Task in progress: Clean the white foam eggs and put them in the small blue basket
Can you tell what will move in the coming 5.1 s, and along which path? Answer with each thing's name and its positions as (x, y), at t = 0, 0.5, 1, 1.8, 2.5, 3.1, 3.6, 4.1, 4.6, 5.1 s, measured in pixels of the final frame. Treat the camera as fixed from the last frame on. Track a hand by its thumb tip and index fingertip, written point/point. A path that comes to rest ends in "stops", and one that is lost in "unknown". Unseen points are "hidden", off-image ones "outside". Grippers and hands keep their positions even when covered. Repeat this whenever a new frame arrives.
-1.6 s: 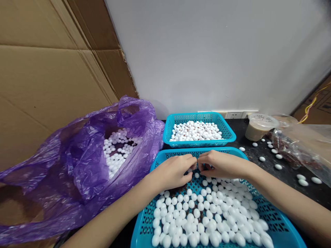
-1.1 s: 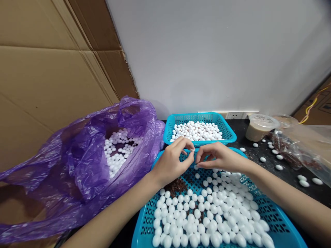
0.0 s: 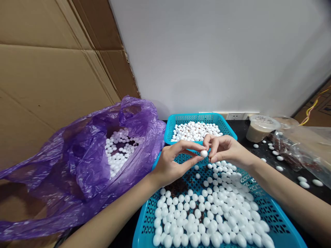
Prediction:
white foam egg: (198, 176) (198, 176) (198, 176) (198, 176) (198, 176) (198, 176) (198, 176) (198, 176) (199, 176) (208, 145)
left hand: (201, 160)/(202, 150) (201, 160)/(200, 152) (200, 158)/(198, 153) (199, 159)/(198, 155) (200, 156)/(197, 148) (199, 154)/(196, 147) (195, 153)/(196, 153) (192, 173)/(195, 172) (190, 171)/(192, 172) (196, 158)/(198, 158)
right hand: (210, 162)/(214, 157) (209, 161)/(211, 156) (206, 156)/(209, 148) (204, 157)/(209, 149) (207, 153)/(205, 146) (205, 149)/(209, 143) (211, 131)/(209, 126) (203, 163)/(198, 164) (204, 177)/(198, 179) (208, 149)/(209, 144)

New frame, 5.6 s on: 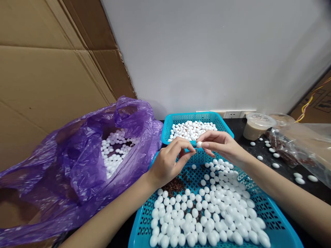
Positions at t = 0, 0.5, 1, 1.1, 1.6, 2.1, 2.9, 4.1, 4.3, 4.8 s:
white foam egg: (199, 145) (197, 147) (197, 150) (197, 150) (198, 153) (198, 151) hidden hidden hidden hidden
white foam egg: (194, 167) (194, 167) (194, 167) (194, 167) (194, 167) (194, 167) (194, 167) (195, 146) (195, 144) (195, 147)
left hand: (192, 153)/(194, 153) (191, 153)/(194, 153) (192, 154)/(194, 154) (192, 155)/(192, 154) (193, 156)/(188, 156) (192, 156)/(187, 156) (187, 169)/(190, 169) (192, 148)/(192, 149) (191, 146)/(190, 147) (191, 149)/(191, 150)
right hand: (202, 146)/(199, 144) (201, 149)/(196, 147) (201, 151)/(195, 149) (201, 152)/(196, 149) (202, 155)/(197, 151) (201, 154)/(196, 151) (200, 141)/(198, 140) (199, 152)/(197, 147) (199, 149)/(196, 144) (198, 152)/(195, 147)

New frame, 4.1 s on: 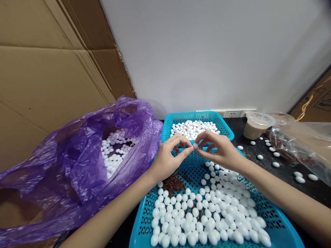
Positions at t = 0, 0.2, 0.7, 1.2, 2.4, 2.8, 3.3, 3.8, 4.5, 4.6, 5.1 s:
white foam egg: hidden hidden hidden hidden hidden hidden hidden hidden hidden (207, 177) (198, 164)
white foam egg: (203, 182) (203, 182) (203, 182) (203, 182) (203, 182) (203, 182) (203, 182) (203, 182) (198, 180) stops
left hand: (193, 147)/(192, 149) (191, 146)/(190, 147) (192, 148)/(191, 150) (194, 150)/(190, 149) (192, 148)/(189, 147) (194, 151)/(191, 151) (186, 179)/(186, 177) (188, 173)/(190, 175) (187, 179)/(190, 179) (187, 179)/(191, 178) (188, 181)/(192, 183)
right hand: (199, 151)/(197, 147) (199, 148)/(196, 144) (199, 151)/(195, 147) (199, 151)/(196, 149) (196, 149)/(193, 147) (200, 144)/(195, 140) (207, 175)/(203, 175) (207, 178)/(208, 177) (208, 180)/(205, 179) (209, 182)/(205, 180) (199, 168)/(196, 165)

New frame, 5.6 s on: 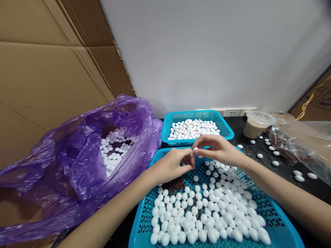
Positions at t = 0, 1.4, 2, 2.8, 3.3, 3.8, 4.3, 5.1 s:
left hand: (191, 166)/(195, 167) (197, 162)/(198, 153) (195, 163)/(195, 159) (195, 162)/(188, 167) (194, 157)/(197, 148) (194, 153)/(197, 144) (189, 165)/(192, 167) (188, 175)/(189, 173)
right hand: (197, 152)/(194, 150) (202, 152)/(204, 146) (201, 153)/(210, 145) (200, 151)/(209, 145) (201, 149)/(206, 141) (201, 143)/(209, 138) (207, 131)/(205, 128) (201, 181)/(196, 181)

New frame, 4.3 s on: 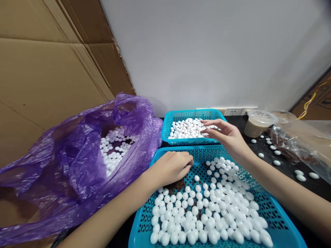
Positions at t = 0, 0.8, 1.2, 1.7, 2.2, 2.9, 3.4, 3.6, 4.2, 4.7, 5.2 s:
white foam egg: (197, 178) (197, 178) (197, 146) (199, 140) (202, 136) (196, 149) (196, 154) (196, 154) (197, 158) (197, 160) (194, 162)
left hand: (190, 165)/(192, 167) (188, 174)/(190, 173) (188, 171)/(189, 174) (189, 173)/(190, 175) (196, 166)/(200, 167) (200, 162)/(197, 160) (201, 165)/(195, 161) (201, 166)/(195, 161) (203, 170)/(201, 154) (202, 171)/(199, 159) (203, 171)/(200, 165)
right hand: (208, 130)/(206, 127) (202, 181)/(197, 180) (199, 151)/(199, 145) (200, 144)/(202, 139) (203, 138)/(205, 135) (200, 152)/(195, 149) (199, 153)/(191, 153) (200, 154)/(192, 156) (201, 158)/(196, 159) (201, 160)/(194, 160) (201, 163)/(195, 164)

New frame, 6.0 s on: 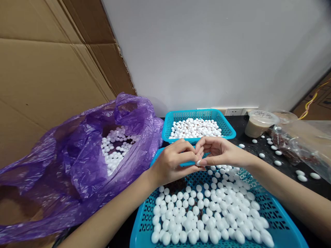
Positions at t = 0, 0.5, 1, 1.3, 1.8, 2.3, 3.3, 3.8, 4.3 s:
left hand: (202, 168)/(201, 164) (201, 166)/(199, 165) (202, 167)/(200, 160) (200, 165)/(197, 165) (192, 148)/(191, 144) (178, 166)/(180, 172) (174, 173)/(177, 180) (177, 179)/(181, 179) (177, 182)/(180, 183)
right hand: (202, 165)/(196, 154) (202, 163)/(201, 155) (203, 163)/(206, 153) (202, 164)/(208, 153) (209, 131)/(210, 126) (202, 142)/(200, 141) (203, 146)/(199, 146) (208, 156)/(202, 157) (208, 158)/(205, 160)

